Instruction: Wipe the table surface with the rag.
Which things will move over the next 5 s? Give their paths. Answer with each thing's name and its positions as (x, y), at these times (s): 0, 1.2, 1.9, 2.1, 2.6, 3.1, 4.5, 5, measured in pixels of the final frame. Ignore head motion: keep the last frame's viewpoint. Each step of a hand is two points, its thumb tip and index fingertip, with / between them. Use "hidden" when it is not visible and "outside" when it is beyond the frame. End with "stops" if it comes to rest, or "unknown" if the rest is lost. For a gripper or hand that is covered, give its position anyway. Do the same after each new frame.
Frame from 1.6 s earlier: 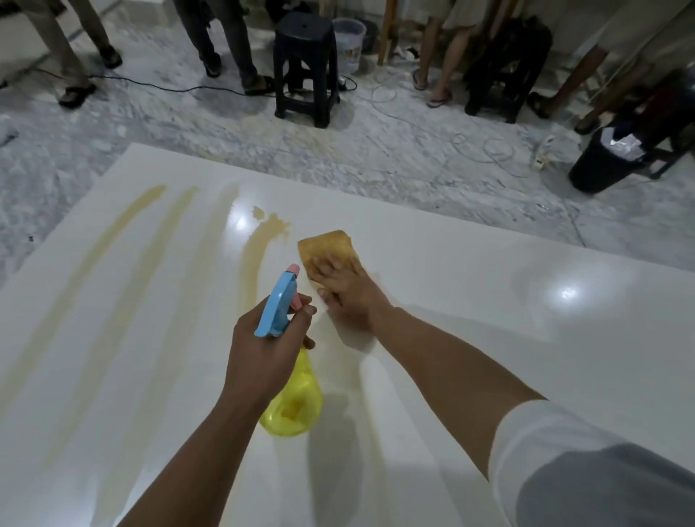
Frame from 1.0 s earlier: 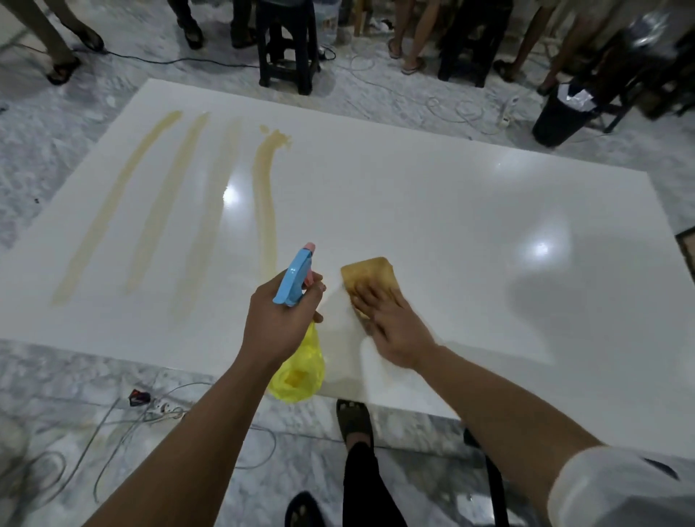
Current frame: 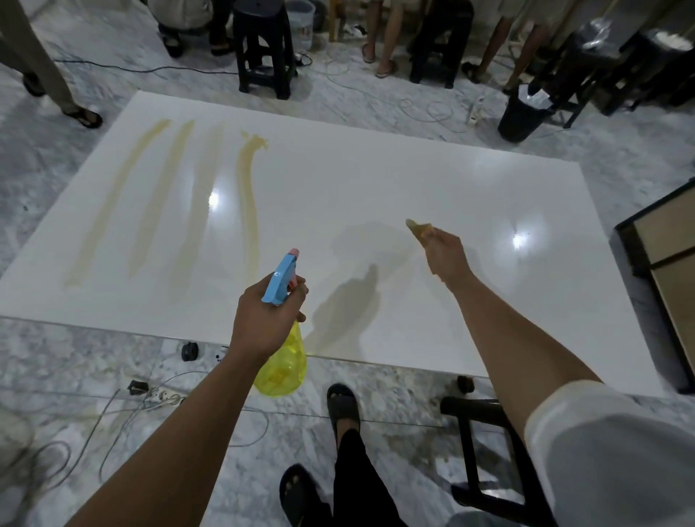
yellow-brown rag: (418, 230) (298, 185) (259, 121) (249, 134) (232, 200) (238, 302) (205, 174) (184, 152)
yellow spray bottle with blue trigger head: (281, 337) (201, 247) (197, 198) (202, 205) (172, 257) (144, 341) (55, 354) (89, 352)
left hand: (300, 286)/(301, 286) (213, 199)/(212, 198) (203, 166)/(203, 166) (206, 174)/(208, 166) (181, 217)/(178, 201) (161, 287)/(157, 280) (59, 245)/(71, 239) (118, 247)/(125, 250)
right hand: (421, 238)/(409, 237) (306, 171)/(288, 175) (249, 136)/(246, 132) (242, 149)/(237, 144) (234, 223)/(226, 217) (242, 334)/(227, 319) (236, 130)/(182, 145) (210, 107)/(156, 120)

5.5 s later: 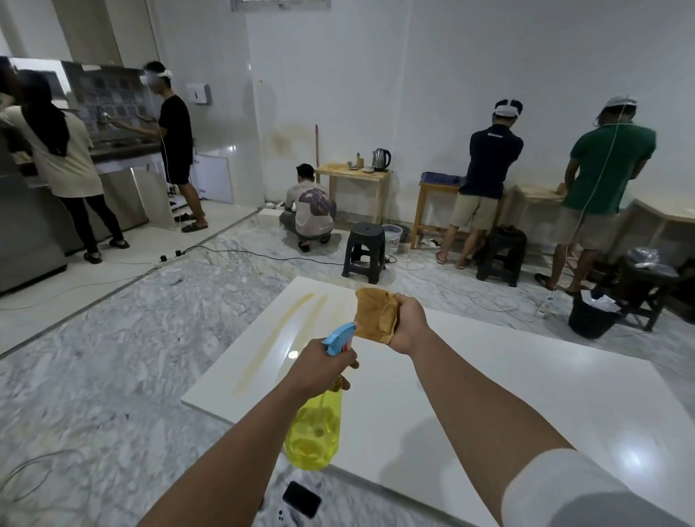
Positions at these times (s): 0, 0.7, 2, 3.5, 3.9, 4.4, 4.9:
yellow-brown rag: (376, 315) (369, 358) (330, 320) (346, 395) (316, 439) (325, 407) (360, 281)
yellow spray bottle with blue trigger head: (319, 406) (313, 418) (291, 347) (267, 402) (253, 423) (264, 405) (284, 326)
left hand: (352, 355)/(351, 351) (335, 368)/(333, 370) (296, 332)/(301, 324) (277, 370)/(280, 354) (265, 384)/(267, 370) (280, 366)/(282, 361) (292, 306)/(295, 299)
right hand: (395, 297)/(370, 300) (388, 340)/(366, 343) (325, 335)/(322, 332) (335, 420)/(332, 409) (307, 469)/(301, 461) (338, 394)/(321, 398) (362, 275)/(359, 279)

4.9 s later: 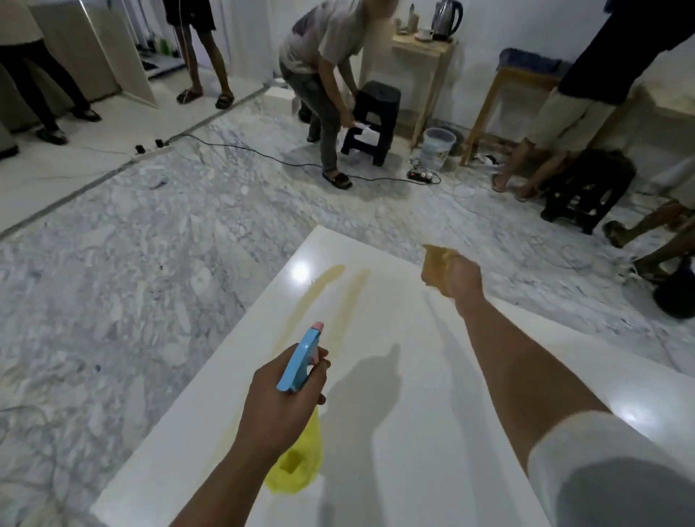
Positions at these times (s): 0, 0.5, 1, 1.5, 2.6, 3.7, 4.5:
yellow-brown rag: (438, 268) (370, 268) (337, 328) (303, 428) (384, 253) (271, 526) (382, 313)
yellow spray bottle with blue trigger head: (295, 424) (308, 376) (263, 455) outside (280, 385) outside (203, 506)
left hand: (315, 362)/(322, 349) (325, 330)/(328, 329) (274, 392)/(279, 379) (246, 463)/(239, 439) (283, 341)/(285, 315) outside (218, 428)/(218, 412)
right hand: (445, 261)/(434, 263) (359, 282)/(359, 277) (331, 358)/(322, 342) (299, 481)/(288, 461) (380, 260)/(382, 260) outside (403, 292)/(382, 296)

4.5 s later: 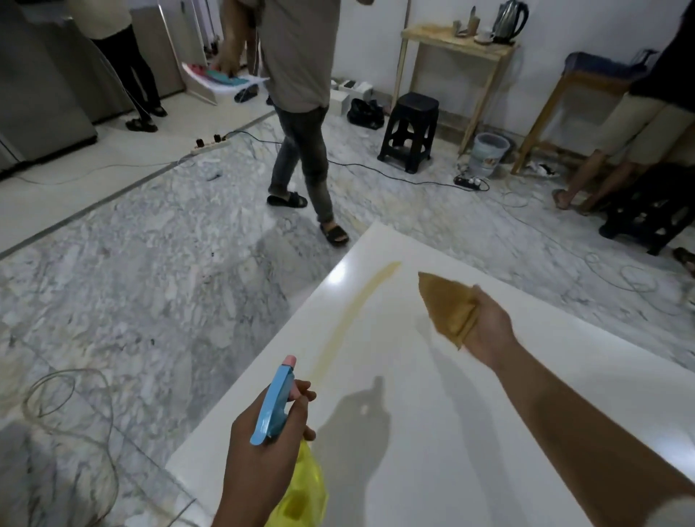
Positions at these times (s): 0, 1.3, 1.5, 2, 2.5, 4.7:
yellow-brown rag: (447, 308) (318, 362) (313, 366) (392, 264) (334, 361) (293, 446)
yellow spray bottle with blue trigger head: (290, 465) (272, 503) (262, 515) (243, 466) outside outside
left hand: (300, 396)/(305, 379) (275, 428)/(279, 397) (268, 434)/(277, 410) (244, 409)/(249, 404) (174, 523)/(180, 520) outside
right hand: (473, 288)/(447, 291) (315, 397)/(307, 371) (332, 366)/(320, 382) (392, 268)/(385, 268) (322, 389)/(319, 373) (289, 491)/(279, 464)

